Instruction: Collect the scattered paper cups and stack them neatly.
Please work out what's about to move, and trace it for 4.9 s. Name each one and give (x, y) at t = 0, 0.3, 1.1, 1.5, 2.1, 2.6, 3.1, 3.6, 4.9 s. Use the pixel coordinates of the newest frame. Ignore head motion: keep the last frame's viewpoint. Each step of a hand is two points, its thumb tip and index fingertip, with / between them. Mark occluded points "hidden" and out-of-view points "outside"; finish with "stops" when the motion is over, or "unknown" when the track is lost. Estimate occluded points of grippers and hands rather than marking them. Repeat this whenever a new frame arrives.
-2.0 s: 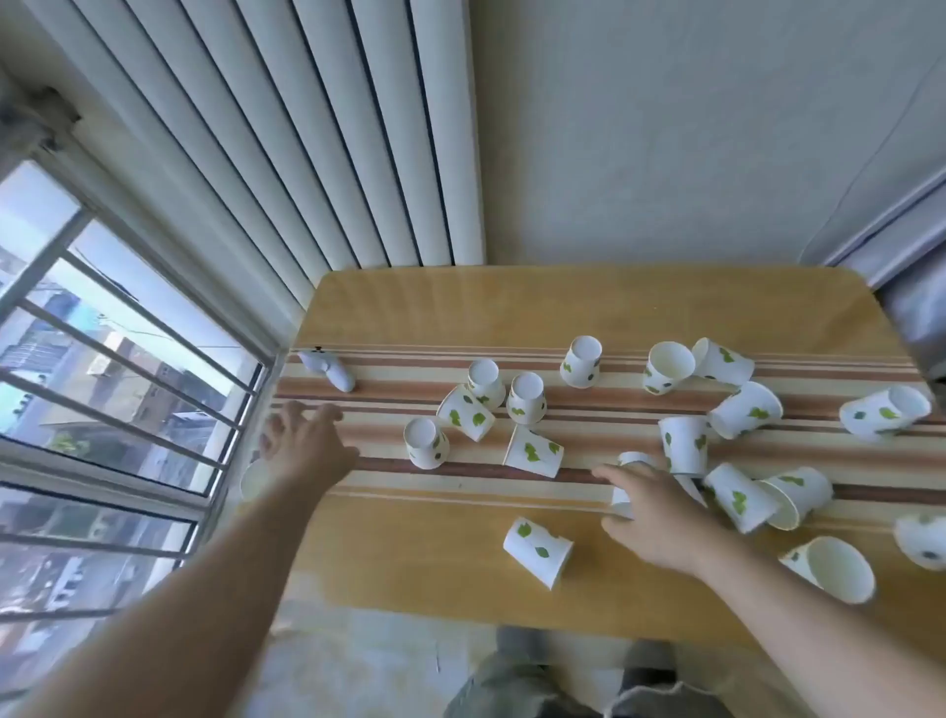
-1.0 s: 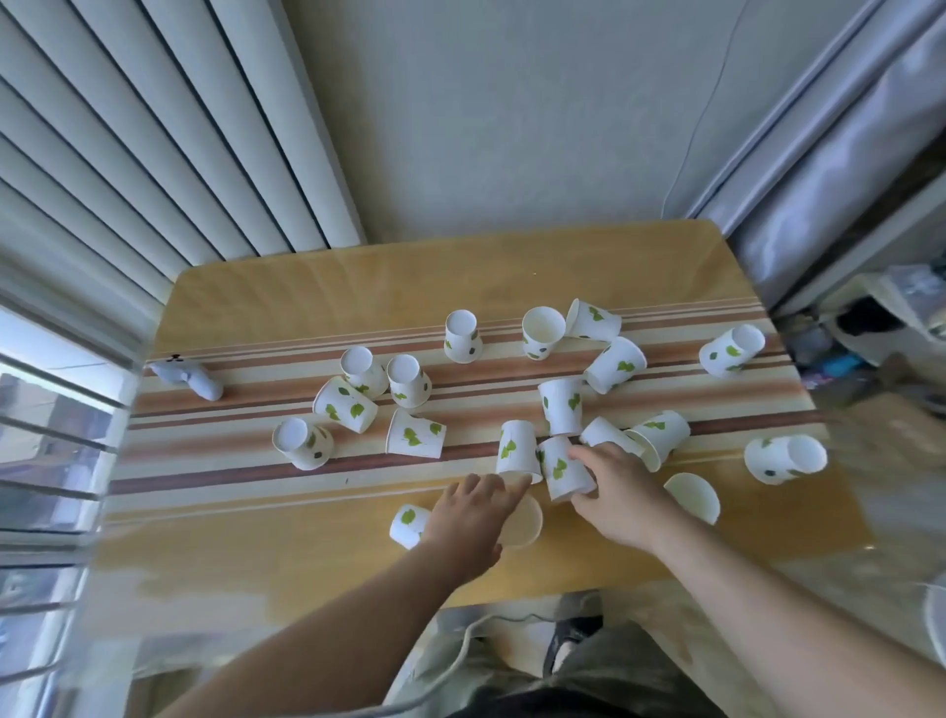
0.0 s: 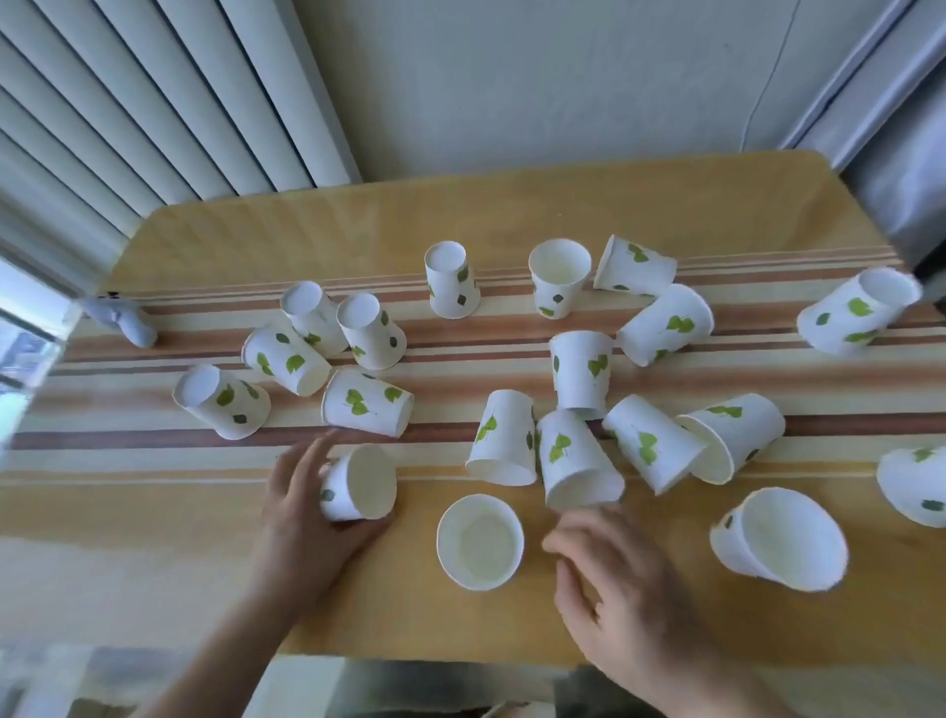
white paper cup with green leaves: (480, 542) (480, 542) (500, 543) (499, 559) (494, 571) (494, 571) (498, 558) (474, 529) (398, 483)
white paper cup with green leaves: (779, 539) (779, 539) (769, 536) (526, 533) (493, 537) hidden hidden hidden hidden
white paper cup with green leaves: (358, 483) (367, 492) (335, 646) (335, 646) (353, 564) (478, 608) (496, 572) hidden hidden
white paper cup with green leaves: (576, 462) (576, 462) (576, 462) (576, 462) (576, 462) (576, 462) (580, 467) (540, 488) (419, 428)
white paper cup with green leaves: (503, 438) (503, 438) (503, 438) (503, 438) (503, 438) (503, 438) (503, 438) (503, 438) (461, 435)
left hand: (392, 522)/(340, 435) (408, 542)/(357, 456) (532, 584)/(484, 521) (533, 596)/(499, 527) (379, 577)/(354, 505) (518, 598)/(461, 486) (537, 597)/(470, 486) (487, 581)/(473, 510) (411, 523)/(393, 463)
right hand: (573, 562)/(555, 543) (555, 550)/(550, 536) (721, 547)/(838, 483) (474, 557)/(552, 464) (527, 583)/(594, 480) (538, 556)/(556, 496) (559, 533)/(573, 504) (550, 584)/(563, 495) (448, 480)/(466, 410)

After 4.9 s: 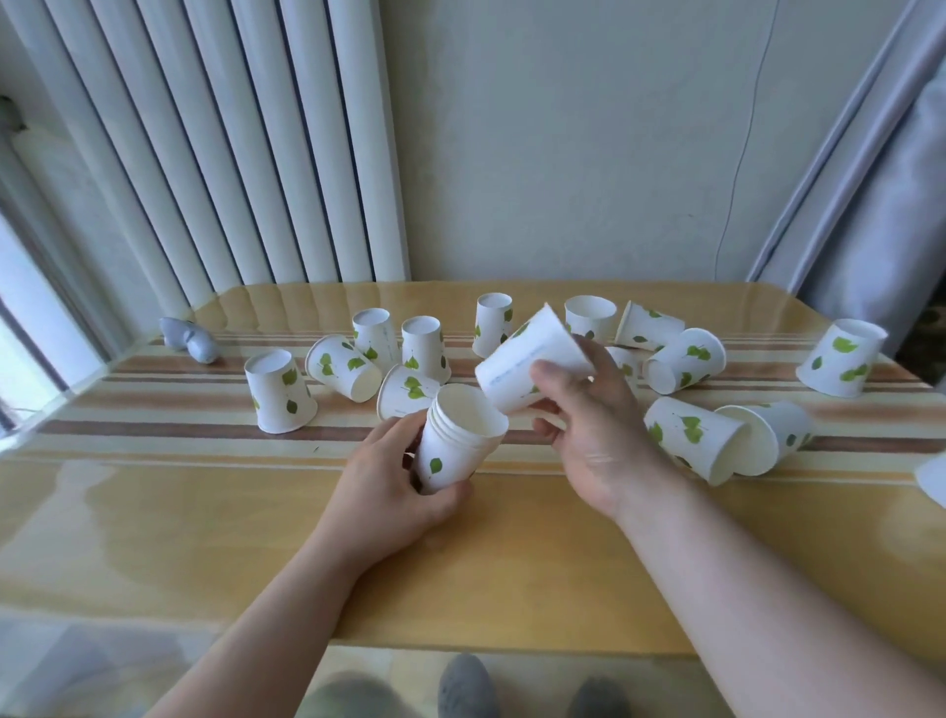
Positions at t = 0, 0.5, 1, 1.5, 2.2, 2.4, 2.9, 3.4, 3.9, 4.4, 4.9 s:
white paper cup with green leaves: (451, 449) (460, 452) (515, 432) (518, 426) (513, 424) (513, 427) (515, 427) (515, 434) (513, 423) (511, 422) (517, 431)
white paper cup with green leaves: (532, 360) (470, 397) (515, 383) (515, 386) hidden hidden hidden hidden hidden hidden hidden
white paper cup with green leaves: (405, 395) (405, 395) (405, 395) (473, 312) (507, 374) (511, 378) (512, 377) hidden hidden hidden hidden
white paper cup with green leaves: (279, 391) (279, 391) (279, 391) (279, 391) (279, 391) (290, 386) (333, 438) (497, 350) (507, 370) (506, 371) hidden
white paper cup with green leaves: (343, 367) (343, 367) (343, 367) (343, 367) (343, 367) (343, 367) (343, 367) (343, 367) (343, 367) (358, 369) (514, 332)
left hand: (462, 487)/(453, 418) (486, 496)/(462, 442) (395, 404)/(371, 393) (442, 288)/(435, 301) (303, 377)/(249, 325) (322, 389)/(272, 344) (354, 470)/(357, 394) (523, 384)/(502, 306) (343, 356)/(302, 339) (371, 367)/(345, 372) (527, 371)/(486, 268)
right hand: (527, 375)/(537, 341) (447, 476)/(472, 397) (501, 453)/(523, 402) stops

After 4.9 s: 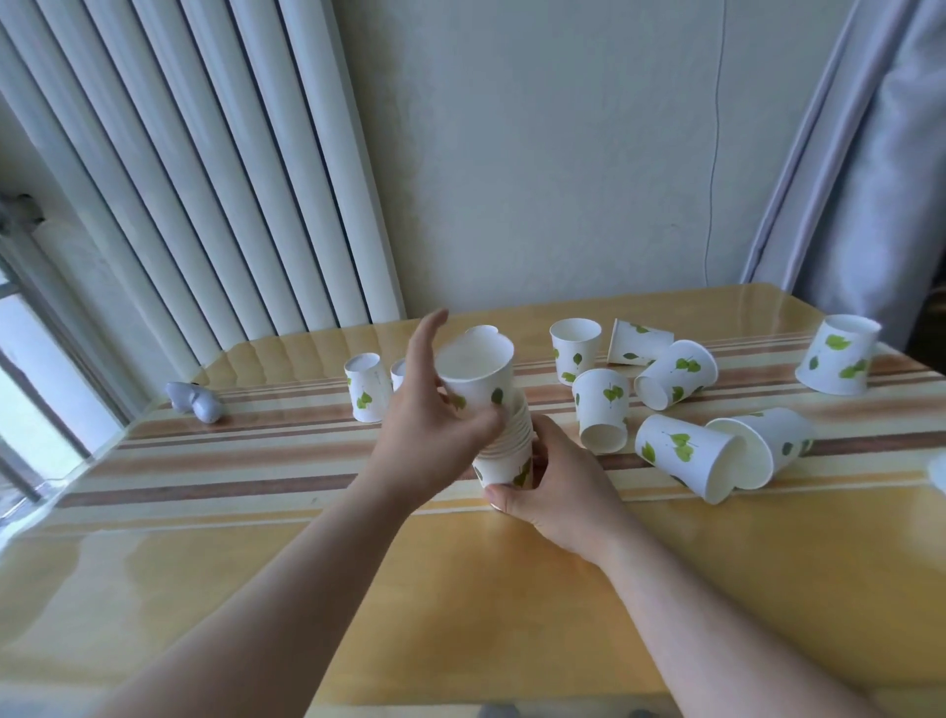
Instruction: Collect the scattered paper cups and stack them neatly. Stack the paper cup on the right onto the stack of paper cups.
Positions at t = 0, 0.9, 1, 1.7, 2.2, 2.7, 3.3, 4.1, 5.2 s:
white paper cup with green leaves: (506, 465) (506, 463) (520, 464) (534, 468) (536, 467) (567, 465) (578, 456) (525, 429) (541, 436)
white paper cup with green leaves: (477, 373) (497, 420) (527, 422) (593, 451) hidden hidden hidden hidden hidden
white paper cup with green leaves: (687, 456) (687, 456) (686, 461) (679, 423) (611, 431) (620, 425) hidden hidden hidden
white paper cup with green leaves: (763, 446) (763, 446) (763, 446) (763, 446) (763, 446) (796, 483) (692, 387) (566, 384) hidden
white paper cup with green leaves: (602, 409) (602, 409) (602, 409) (602, 409) (602, 409) (602, 409) (602, 409) (604, 393) (651, 380)
left hand: (501, 407)/(451, 311) (534, 483)/(499, 452) (534, 501)/(509, 452) (529, 508)/(520, 424) (532, 507)/(521, 426) (562, 505)/(548, 445) (579, 495)/(561, 427) (514, 469)/(505, 411) (535, 473)/(523, 406)
right hand: (488, 491)/(506, 433) (626, 512)/(609, 477) (690, 484)/(709, 436) (697, 441)/(700, 365) (666, 471)/(683, 372) (857, 530)/(765, 446) (679, 397)/(688, 359) (569, 411)/(602, 367) (625, 421)/(657, 356)

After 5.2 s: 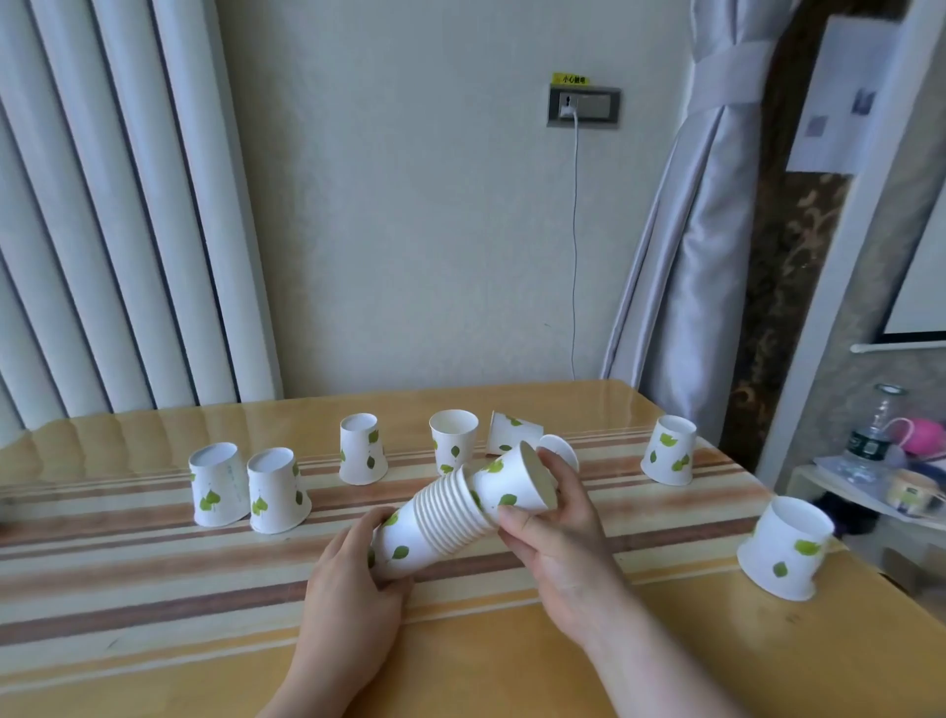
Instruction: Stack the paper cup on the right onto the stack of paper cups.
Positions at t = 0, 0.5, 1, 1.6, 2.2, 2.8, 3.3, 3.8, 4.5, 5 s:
white paper cup with green leaves: (411, 539) (403, 534) (412, 499) (429, 494) (423, 492) (422, 494) (421, 496) (407, 485) (424, 495) (433, 500)
white paper cup with green leaves: (513, 483) (475, 474) (432, 421) hidden hidden hidden hidden hidden hidden hidden
white paper cup with green leaves: (557, 452) (557, 452) (538, 461) (531, 425) (484, 428) (472, 434) hidden hidden hidden hidden
white paper cup with green leaves: (513, 434) (513, 434) (513, 434) (513, 434) (513, 434) (556, 415) (500, 419) (416, 400) (492, 443) hidden
white paper cup with green leaves: (454, 440) (454, 440) (454, 440) (454, 440) (454, 440) (454, 440) (454, 440) (454, 440) (569, 442) (535, 441)
left hand: (403, 582)/(394, 506) (406, 575)/(392, 509) (429, 545)/(413, 493) (438, 533)/(439, 475) (430, 525)/(423, 478) (430, 525)/(415, 479) (430, 529)/(415, 478) (426, 513)/(398, 479) (433, 531)/(431, 483) (438, 540)/(439, 483)
right hand: (492, 522)/(523, 454) (561, 450)/(564, 429) (526, 464)/(555, 454) (541, 416)/(553, 404) (531, 440)/(537, 386) (564, 402)/(558, 410) (487, 425)/(510, 402) (453, 461)/(476, 401) (579, 432)/(557, 433) (523, 464)/(530, 433)

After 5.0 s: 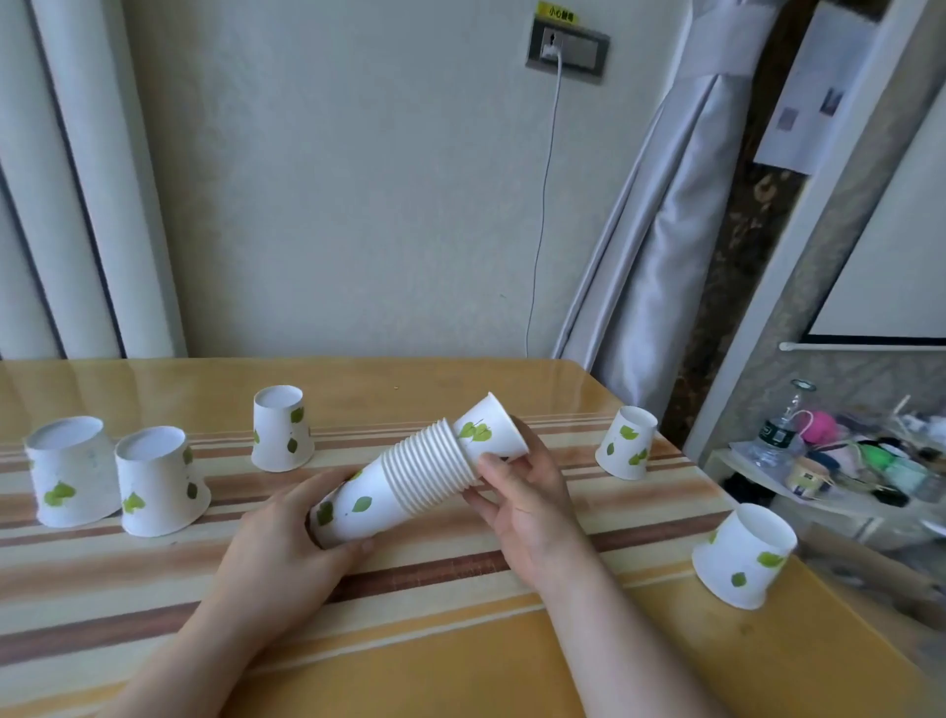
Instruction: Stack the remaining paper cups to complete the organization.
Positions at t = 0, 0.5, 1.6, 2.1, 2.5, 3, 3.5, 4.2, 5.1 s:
white paper cup with green leaves: (365, 503) (395, 499) (492, 552) (501, 552) (492, 550) (486, 536) (484, 537) (489, 533) (474, 516)
white paper cup with green leaves: (489, 432) (445, 397) (517, 457) (557, 464) hidden hidden hidden hidden hidden
white paper cup with green leaves: (743, 555) (743, 555) (737, 532) (684, 460) (585, 443) (546, 438) (546, 439) (546, 439) hidden
white paper cup with green leaves: (627, 441) (627, 441) (627, 441) (627, 441) (627, 441) (627, 441) (649, 463) (658, 460) (500, 435)
left hand: (368, 552)/(373, 483) (402, 552)/(383, 489) (511, 609)/(468, 560) (510, 608)/(478, 550) (504, 605)/(474, 526) (494, 587)/(465, 525) (495, 586)/(467, 520) (499, 587)/(467, 508) (472, 583)/(452, 526)
right hand: (476, 462)/(485, 424) (529, 574)/(528, 509) (725, 566)/(765, 525) (668, 455)/(685, 432) (560, 468)/(594, 411) (602, 450)/(614, 385) (641, 475)/(664, 451) (632, 468)/(679, 431) (446, 583)/(443, 527)

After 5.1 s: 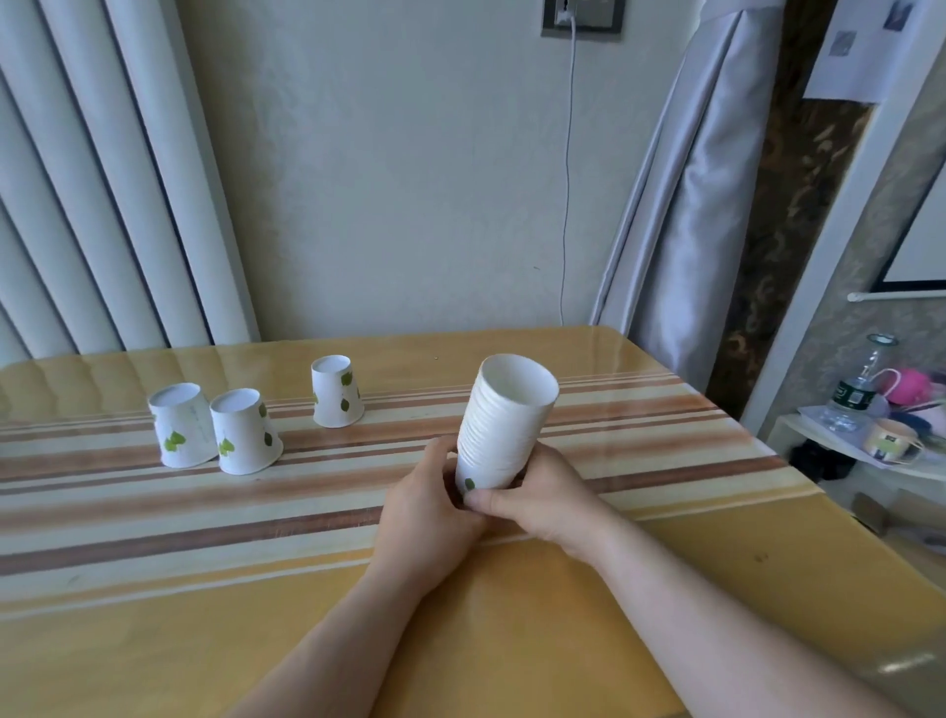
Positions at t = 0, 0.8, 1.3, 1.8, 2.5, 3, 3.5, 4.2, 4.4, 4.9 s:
white paper cup with green leaves: (494, 452) (487, 421) stops
white paper cup with green leaves: (517, 383) (492, 342) (497, 342) (494, 344) hidden hidden hidden hidden hidden hidden
white paper cup with green leaves: (336, 391) (336, 391) (376, 408) (398, 315) (472, 334) (481, 344) (482, 342) (485, 342) (483, 343) hidden
white paper cup with green leaves: (244, 431) (244, 431) (244, 431) (244, 431) (244, 431) (252, 442) (290, 406) (353, 442) (386, 365) (487, 322)
left hand: (492, 505)/(474, 459) (361, 405)/(373, 371) (401, 415)/(365, 403) (443, 331)/(405, 310) (488, 369)/(441, 276) (231, 441)/(302, 397) (268, 435)/(294, 380) (383, 461)/(388, 389) (407, 387)/(391, 310) (507, 335)/(481, 275)
right hand: (471, 507)/(469, 463) (475, 454)/(484, 410) stops

